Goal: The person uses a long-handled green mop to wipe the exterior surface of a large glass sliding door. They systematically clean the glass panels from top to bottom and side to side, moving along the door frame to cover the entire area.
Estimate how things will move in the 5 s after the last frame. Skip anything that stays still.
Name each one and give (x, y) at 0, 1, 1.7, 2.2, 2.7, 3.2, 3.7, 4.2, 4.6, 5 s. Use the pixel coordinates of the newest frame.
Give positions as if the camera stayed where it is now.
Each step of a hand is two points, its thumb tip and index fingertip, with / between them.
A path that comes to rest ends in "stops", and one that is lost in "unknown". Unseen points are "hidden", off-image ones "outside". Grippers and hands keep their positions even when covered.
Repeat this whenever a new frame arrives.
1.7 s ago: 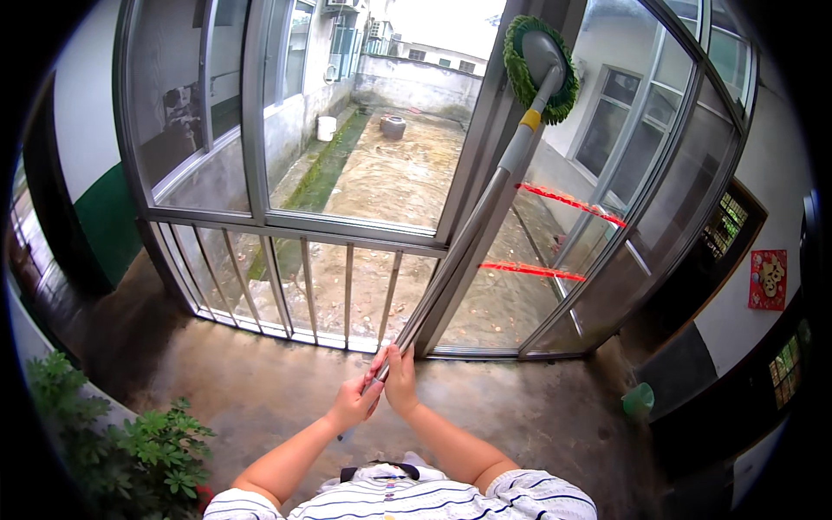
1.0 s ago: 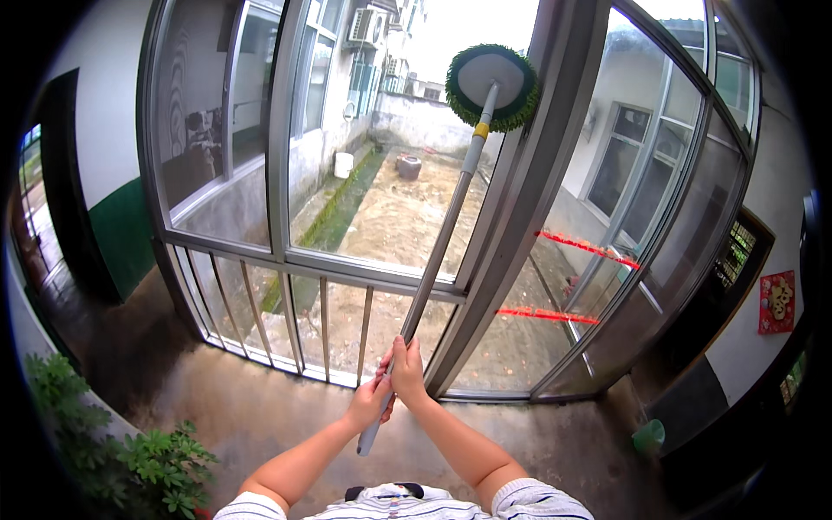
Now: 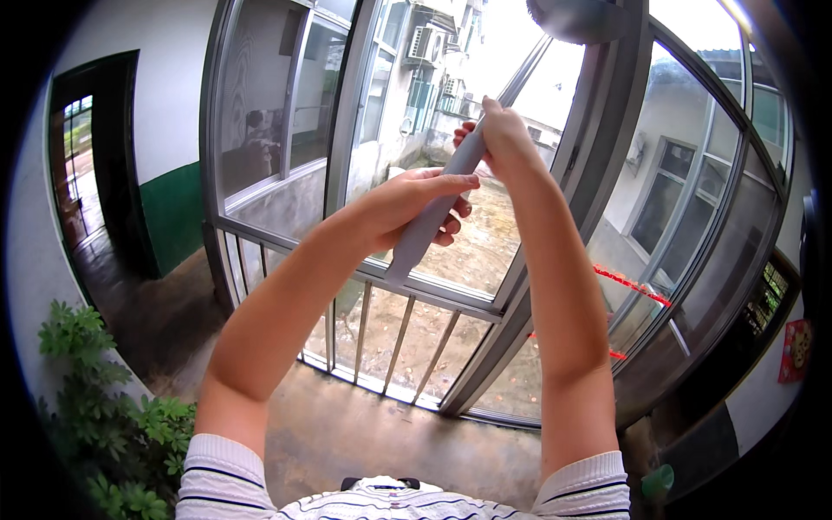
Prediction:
long-handled green mop: (511, 88) (387, 84) (501, 140) (599, 221) (552, 198) (497, 189) (504, 225) (575, 261) (526, 333) (547, 273)
left hand: (473, 179)/(476, 193) (356, 200)/(376, 226) (487, 269)/(492, 311) (573, 345)/(565, 376) (504, 355)/(497, 379) (497, 330)/(508, 353) (512, 354)/(526, 372) (541, 418)/(541, 437) (494, 488)/(494, 501) (520, 447)/(515, 465)
right hand: (486, 97)/(479, 115) (369, 121)/(372, 137) (452, 177)/(456, 186) (551, 244)/(552, 253) (503, 225)/(489, 251) (461, 242)/(460, 249) (470, 281)/(472, 287) (530, 334)/(532, 340) (485, 422)/(489, 424) (510, 368)/(508, 376)

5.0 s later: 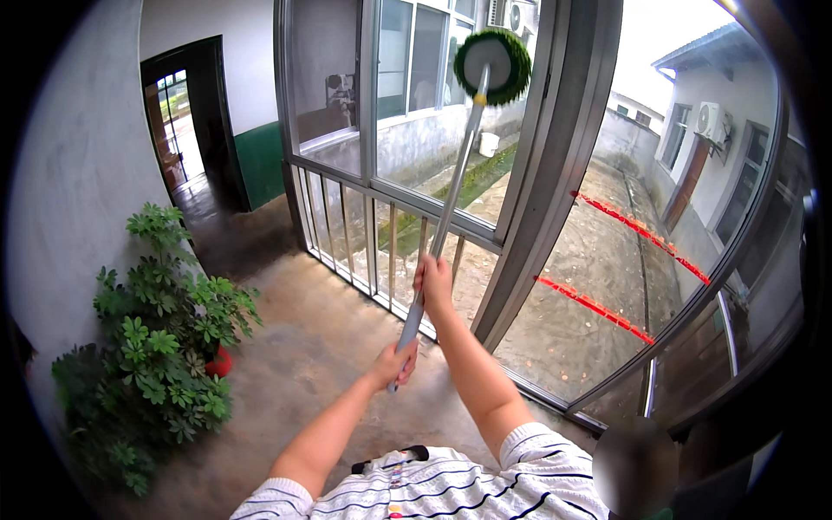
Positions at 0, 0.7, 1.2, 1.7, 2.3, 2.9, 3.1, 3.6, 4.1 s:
long-handled green mop: (462, 162) (490, 52) (471, 149) (453, 247) (429, 279) (413, 229) (405, 196) (398, 184) (397, 228)
left hand: (415, 340)/(406, 360) (466, 154)/(464, 187) (428, 304)/(427, 326) (406, 400)/(403, 417) (396, 422)/(398, 437) (422, 359)/(427, 377) (428, 310)/(435, 331) (416, 299)/(423, 319) (421, 340)/(432, 359)
right hand: (424, 252)/(424, 261) (470, 73)/(468, 85) (437, 232)/(439, 241) (415, 339)/(416, 345) (401, 364)/(403, 369) (411, 296)/(415, 304) (410, 250)/(416, 256) (400, 242)/(406, 249) (405, 291)/(410, 296)

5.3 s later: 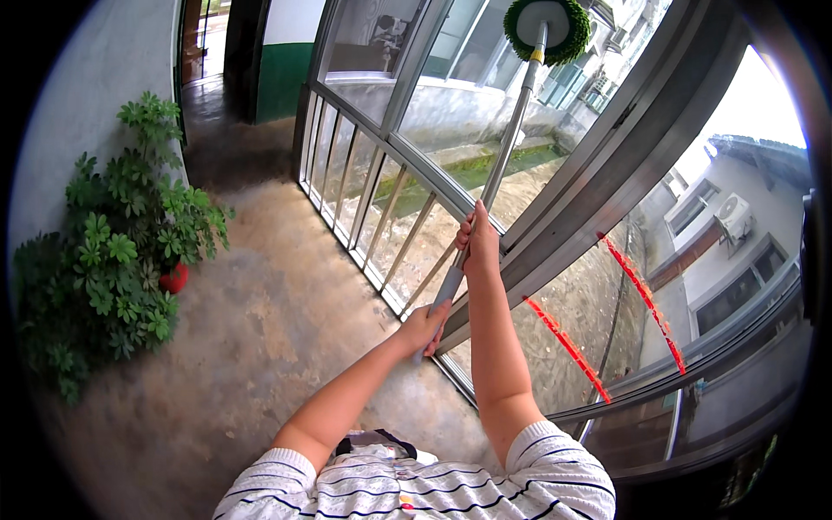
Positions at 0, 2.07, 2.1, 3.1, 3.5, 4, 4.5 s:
long-handled green mop: (514, 127) (570, 122) (571, 117) (562, 62) (552, 32) (537, 136) (467, 230)
left hand: (446, 303)/(438, 330) (476, 275)/(461, 296) (480, 266)/(465, 288) (498, 170)/(487, 166) (554, 51)/(545, 71) (512, 178)/(504, 177) (422, 299)/(412, 300)
right hand: (477, 204)/(471, 222) (511, 179)/(508, 194) (515, 171)/(511, 185) (472, 198)/(448, 203) (455, 160)/(438, 165) (402, 275)/(406, 285) (337, 374)/(339, 382)

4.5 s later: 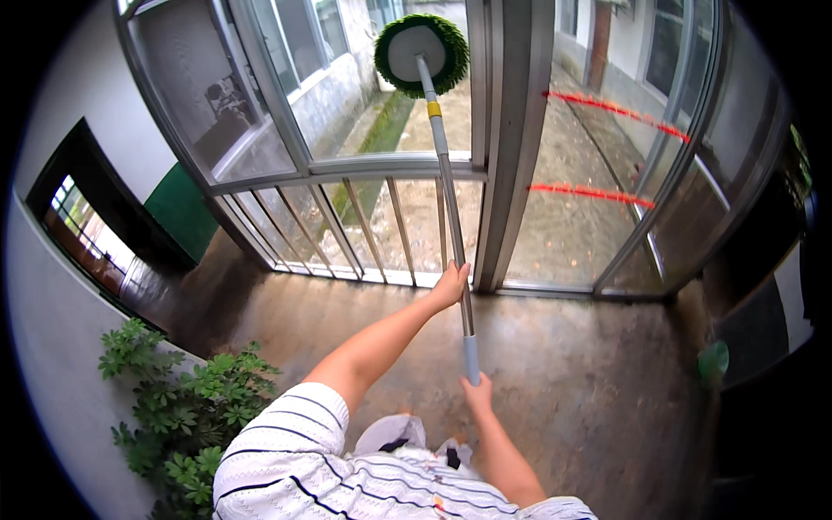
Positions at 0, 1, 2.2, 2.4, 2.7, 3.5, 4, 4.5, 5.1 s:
long-handled green mop: (447, 182) (397, 238) (457, 247) (492, 256) (459, 234) (354, 197) (374, 51) (450, 132) (449, 131)
left hand: (468, 264)/(460, 272) (407, 315)/(412, 327) (487, 299)/(481, 286) (518, 317)/(510, 300) (492, 303)/(484, 289) (397, 253)/(391, 243) (408, 105)/(390, 90) (458, 214)/(443, 190) (458, 219)/(446, 198)
right hand: (462, 377)/(468, 380) (409, 427)/(416, 431) (507, 426)/(519, 428) (521, 440)/(532, 443) (507, 426)/(519, 428) (438, 374)/(451, 374) (402, 277)/(411, 284) (426, 337)/(429, 343) (428, 352)/(434, 359)

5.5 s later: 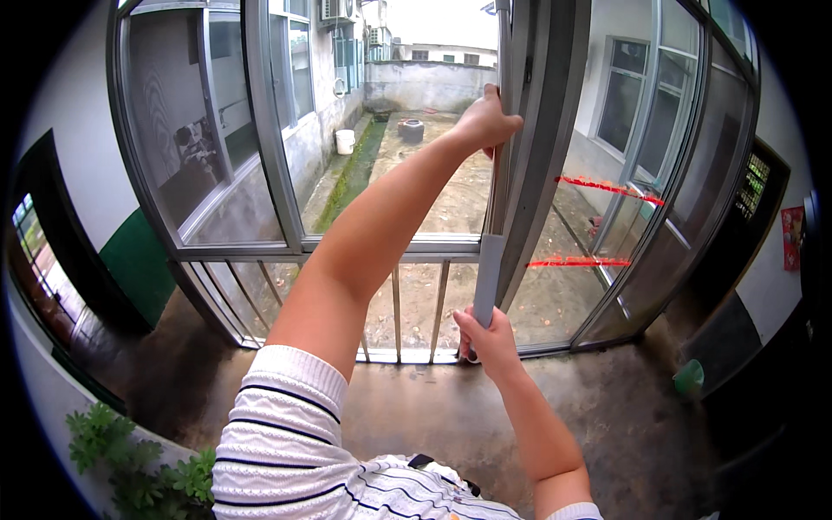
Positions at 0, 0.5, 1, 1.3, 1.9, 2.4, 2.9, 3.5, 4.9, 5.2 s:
long-handled green mop: (503, 71) (403, 22) (342, 38) (354, 80) (474, 118) (429, 170) (378, 213) (484, 214) (510, 291) (462, 288)
left hand: (518, 123)/(493, 100) (429, 64)/(408, 47) (369, 82)/(351, 69) (391, 136)/(372, 122) (499, 199)/(482, 179) (462, 253)/(443, 234) (437, 278)/(422, 265) (536, 285)/(522, 270) (566, 337)/(551, 330) (519, 329)/(505, 323)
right hand: (457, 315)/(468, 326) (373, 246)/(384, 259) (372, 251)/(382, 258) (432, 287)/(438, 289) (486, 337)/(490, 340) (467, 373)/(471, 374) (483, 379)/(491, 377) (541, 385)/(545, 384) (602, 407)/(606, 405) (581, 392)/(585, 388)

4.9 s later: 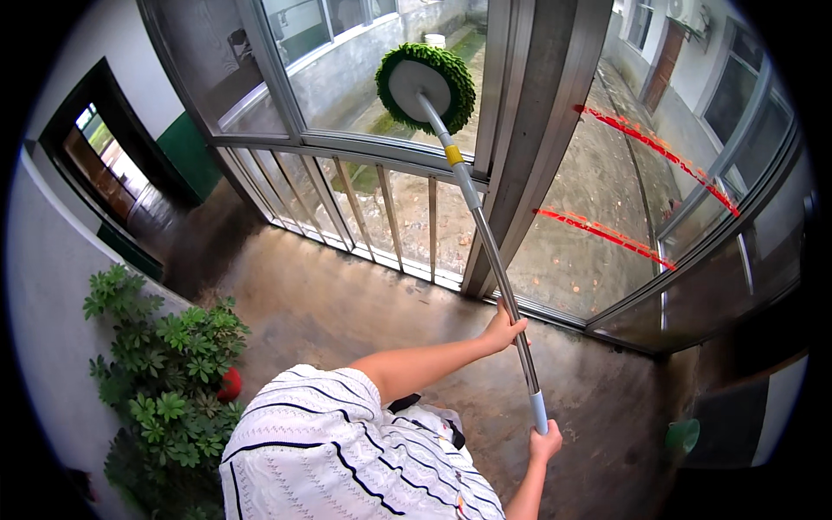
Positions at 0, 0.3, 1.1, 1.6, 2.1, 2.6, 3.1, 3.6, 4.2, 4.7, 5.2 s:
long-handled green mop: (486, 234) (425, 211) (425, 226) (503, 283) (435, 235) (371, 199) (363, 204) (408, 268) (320, 225) (312, 198) (326, 153)
left hand: (526, 321)/(515, 302) (475, 283)/(464, 269) (475, 297)/(467, 286) (533, 370)/(527, 355) (484, 312)/(478, 299) (419, 250)/(415, 244) (379, 206)/(383, 216) (421, 272)/(414, 287) (346, 234)/(339, 248) (339, 201)/(333, 214) (353, 150)/(350, 165)
right hand: (535, 427)/(542, 427) (517, 395)/(524, 394) (518, 413)/(524, 413) (534, 482)/(540, 482) (523, 430)/(528, 431) (482, 367)/(490, 366) (464, 383)/(472, 381) (497, 433)/(504, 432) (489, 312)/(488, 288) (488, 107)/(529, 101) (468, 111)/(499, 95)

